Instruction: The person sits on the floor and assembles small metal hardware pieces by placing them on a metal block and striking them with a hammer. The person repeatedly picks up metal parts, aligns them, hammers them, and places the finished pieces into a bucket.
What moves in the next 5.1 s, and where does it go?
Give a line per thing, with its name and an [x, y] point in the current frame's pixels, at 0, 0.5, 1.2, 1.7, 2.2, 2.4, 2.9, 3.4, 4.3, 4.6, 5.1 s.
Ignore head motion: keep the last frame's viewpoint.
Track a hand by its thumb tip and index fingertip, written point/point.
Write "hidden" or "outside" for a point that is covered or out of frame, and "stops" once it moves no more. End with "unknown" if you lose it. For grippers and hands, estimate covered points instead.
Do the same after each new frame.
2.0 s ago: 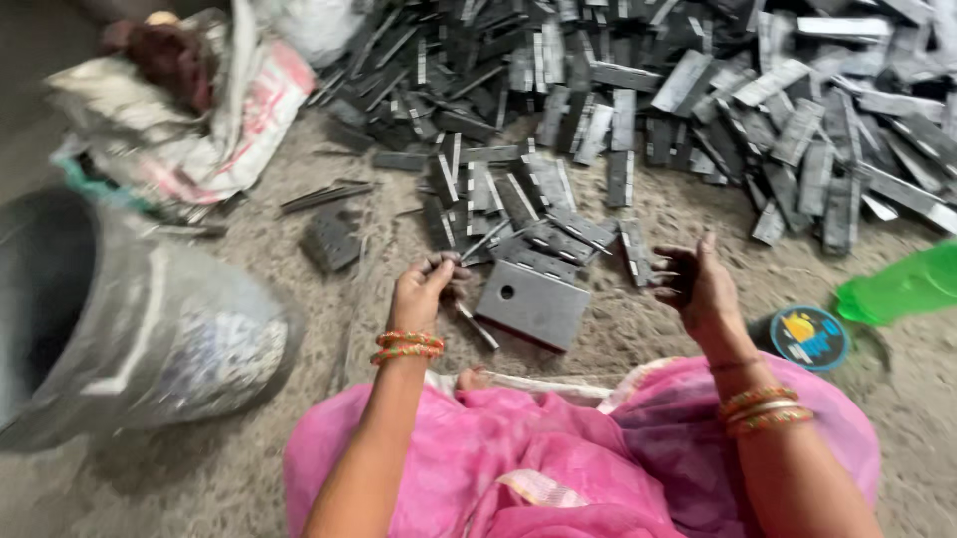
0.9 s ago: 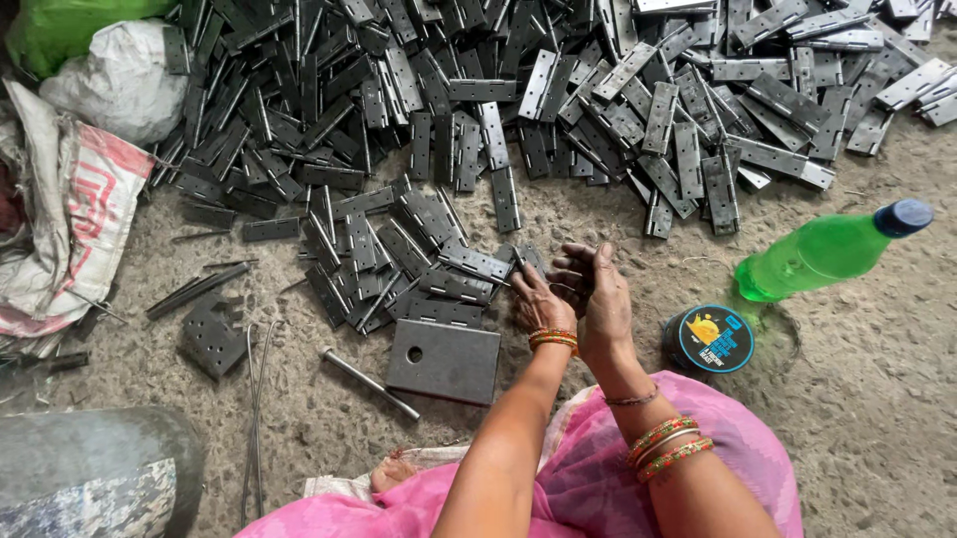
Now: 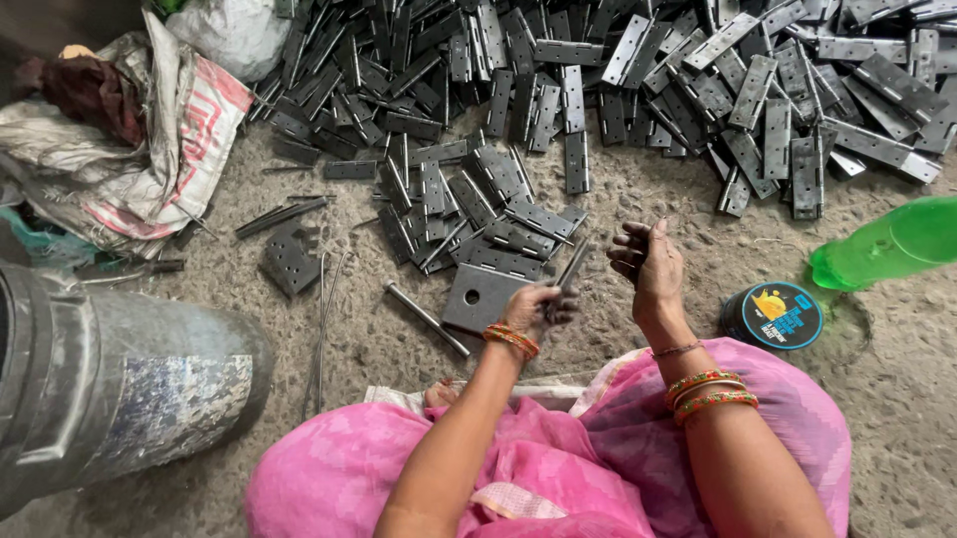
dark steel hinge: [570, 272] [536, 300] [530, 320] [553, 300] [546, 304] [555, 299] [608, 281] [604, 288] [607, 278] [606, 278] [596, 283]
dark steel hinge: [519, 239] [519, 239] [519, 239] [519, 239] [519, 239] [519, 239] [519, 239] [536, 252] [518, 305] [486, 264] [513, 297]
left hand: [557, 285]/[571, 280] [516, 324]/[519, 313] [518, 311]/[516, 301] [535, 327]/[533, 316] [530, 327]/[539, 320] [542, 318]/[552, 316] [544, 254]/[542, 238] [534, 242]/[538, 238] [506, 322]/[508, 307] [493, 281]/[476, 264] [513, 317]/[500, 292]
right hand: [666, 223]/[627, 229] [590, 268]/[569, 279] [530, 343]/[530, 316] [549, 304]/[545, 307] [556, 309]/[543, 308] [560, 294]/[551, 292] [603, 268]/[609, 263] [598, 277]/[609, 270] [605, 271]/[612, 263] [601, 272]/[608, 263] [597, 274]/[606, 267]

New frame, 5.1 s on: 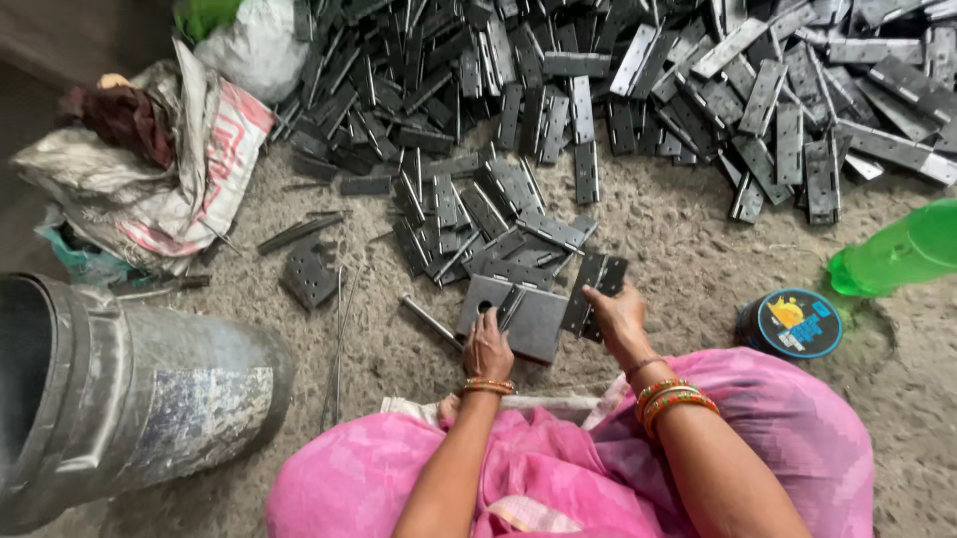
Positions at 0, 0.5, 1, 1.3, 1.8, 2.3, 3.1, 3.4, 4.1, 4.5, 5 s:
dark steel hinge: [594, 294] [583, 296] [574, 311] [578, 310] [606, 284] [607, 282] [614, 277] [616, 273] [611, 280] [605, 284] [596, 290]
dark steel hinge: [508, 309] [557, 294] [553, 303] [560, 306] [594, 277] [594, 274] [600, 274] [602, 270] [597, 277] [591, 282] [581, 288]
dark steel hinge: [498, 250] [498, 250] [498, 250] [498, 250] [498, 250] [494, 241] [421, 308] [379, 226] [462, 261] [476, 293] [518, 273]
left hand: [505, 329]/[492, 305] [569, 317]/[556, 288] [548, 322]/[549, 319] [554, 324]/[544, 320] [510, 272]/[496, 261] [519, 250]/[510, 227] [416, 316]/[413, 317] [397, 248]/[393, 242] [465, 281]/[451, 275] [477, 313]/[471, 305] [527, 293]/[512, 294]
right hand: [587, 287]/[596, 279] [573, 278]/[565, 293] [577, 286]/[566, 307] [582, 278]/[566, 303] [588, 268]/[595, 262] [587, 268]/[597, 260] [599, 261]/[607, 254] [602, 258]/[606, 252] [595, 266]/[601, 259] [588, 271]/[592, 265] [578, 271]/[581, 268]

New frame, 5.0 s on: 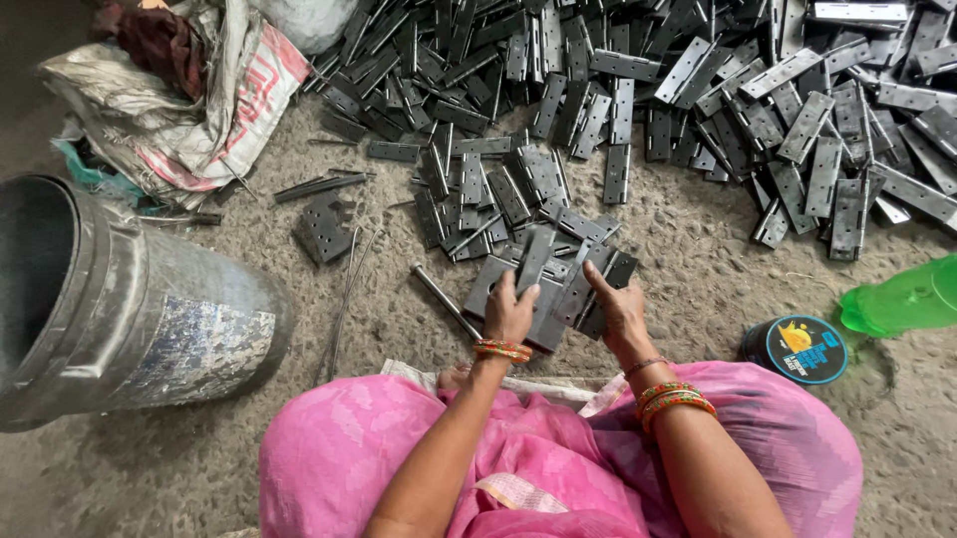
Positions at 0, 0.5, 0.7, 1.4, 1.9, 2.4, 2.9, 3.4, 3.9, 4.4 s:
dark steel hinge: [606, 291] [606, 295] [602, 298] [591, 311] [598, 288] [553, 290] [548, 291] [549, 292] [545, 297] [540, 296]
dark steel hinge: [592, 285] [595, 290] [591, 294] [574, 304] [587, 287] [550, 289] [547, 290] [547, 291] [544, 295] [538, 294]
dark steel hinge: [532, 262] [579, 286] [574, 289] [553, 296] [575, 286] [547, 290] [543, 292] [544, 293] [541, 296] [536, 295]
left hand: [536, 284]/[520, 283] [582, 301]/[568, 289] [565, 302]/[558, 297] [534, 284]/[542, 290] [537, 308]/[528, 296] [463, 309]/[448, 311] [462, 312]/[451, 312] [474, 315]/[431, 296] [461, 322]/[430, 308] [450, 289]/[455, 297]
right hand: [591, 269]/[593, 267] [579, 279]/[583, 282] [576, 282]/[580, 283] [586, 278]/[568, 286] [583, 276]/[584, 273] [539, 301]/[543, 273] [538, 305]/[537, 275] stops

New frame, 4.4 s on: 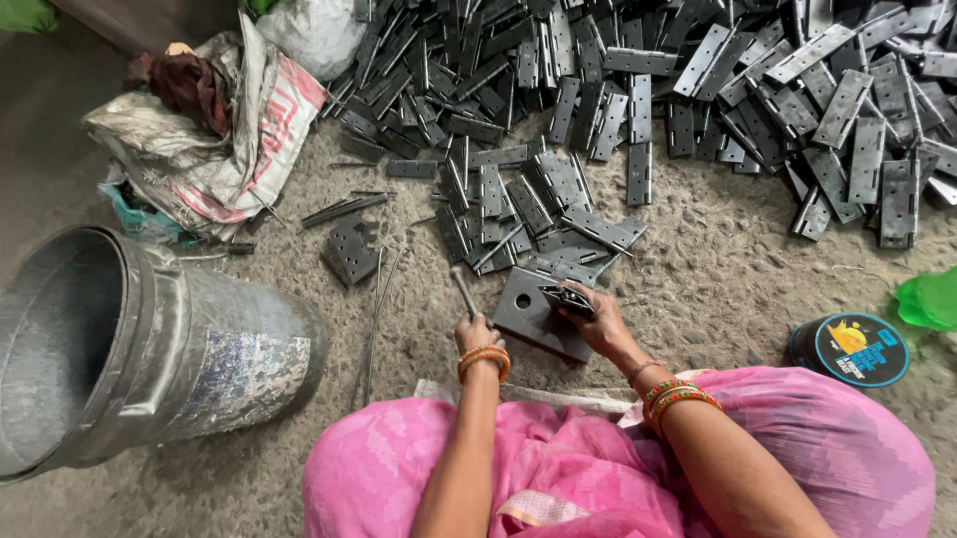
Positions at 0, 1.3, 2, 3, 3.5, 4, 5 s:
long steel bolt used as a hammer: [467, 299] [557, 299] [528, 275] [569, 289] [459, 290] [477, 315] [477, 315]
dark steel hinge: [568, 302] [572, 303] [568, 306] [572, 302] [580, 297] [572, 302] [598, 310]
dark steel hinge: [564, 302] [568, 303] [564, 307] [568, 302] [575, 298] [565, 305] [570, 282]
left hand: [477, 301]/[482, 308] [545, 330]/[539, 305] [522, 313]/[515, 294] [554, 332]/[542, 298] [473, 314]/[484, 314] [522, 298]/[518, 278] [563, 277]/[553, 257]
right hand: [560, 310]/[559, 283] [563, 309]/[562, 283] [559, 311]/[557, 285] [562, 311]/[560, 284] [569, 310]/[566, 280] [575, 314]/[555, 291] [603, 326]/[594, 316]

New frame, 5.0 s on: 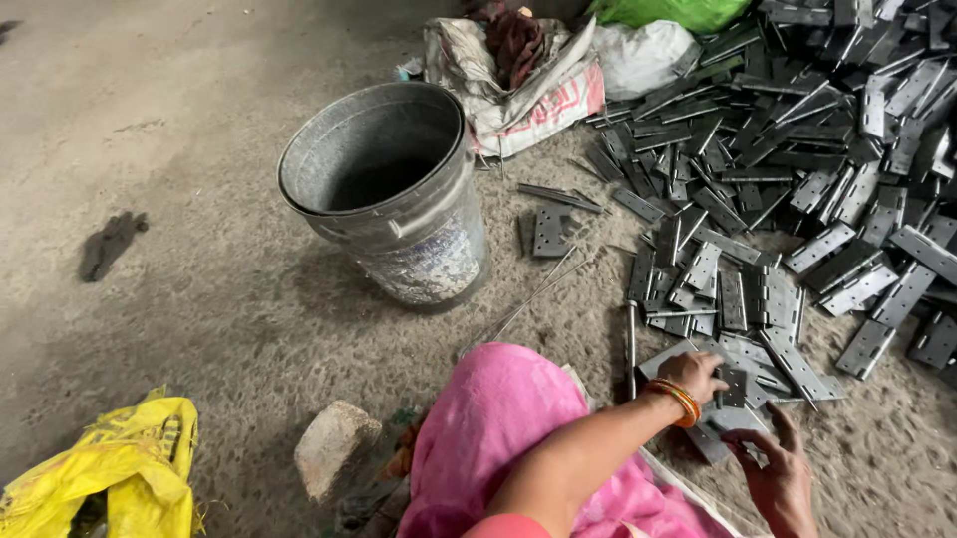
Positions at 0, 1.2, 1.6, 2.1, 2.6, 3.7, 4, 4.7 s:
long steel bolt used as a hammer: [631, 351] [631, 351] [631, 351] [631, 351] [627, 351] [763, 396] [793, 306] [687, 327]
dark steel hinge: [739, 429] [722, 410] [696, 395] [731, 434] [752, 406] [736, 400] [728, 391] [723, 387]
left hand: [730, 377]/[731, 354] [650, 312]/[643, 298] [685, 386]/[691, 408] [721, 433]/[725, 420] [623, 375]/[607, 354] [701, 417]/[707, 390] [712, 341]/[723, 310] [649, 353]/[650, 335]
right hand: [732, 447]/[731, 431] [737, 431]/[735, 417] [701, 447]/[700, 415] [737, 424]/[741, 416] [736, 402]/[750, 381] [725, 401]/[724, 384] [721, 396]/[725, 374] [721, 393]/[722, 373]

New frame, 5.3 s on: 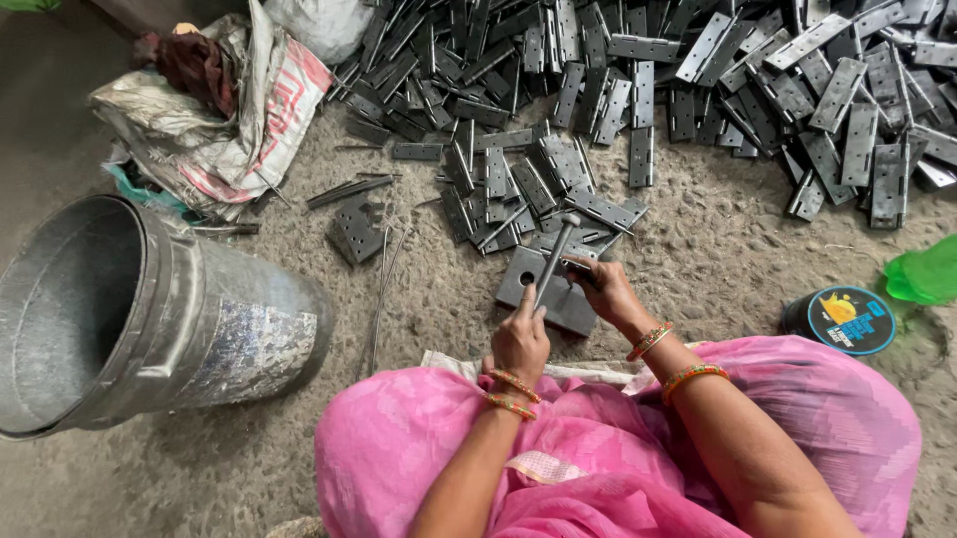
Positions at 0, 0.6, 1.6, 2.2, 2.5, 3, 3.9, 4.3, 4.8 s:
long steel bolt used as a hammer: [550, 265] [537, 236] [534, 254] [549, 274] [385, 141] [543, 271] [484, 209] [476, 242] [351, 158]
left hand: [541, 302]/[532, 275] [531, 283]/[516, 249] [521, 294]/[516, 275] [544, 309]/[535, 282] [408, 242]/[386, 203] [531, 311]/[523, 291] [476, 270]/[470, 247] [491, 290]/[470, 262] [413, 268]/[392, 234]

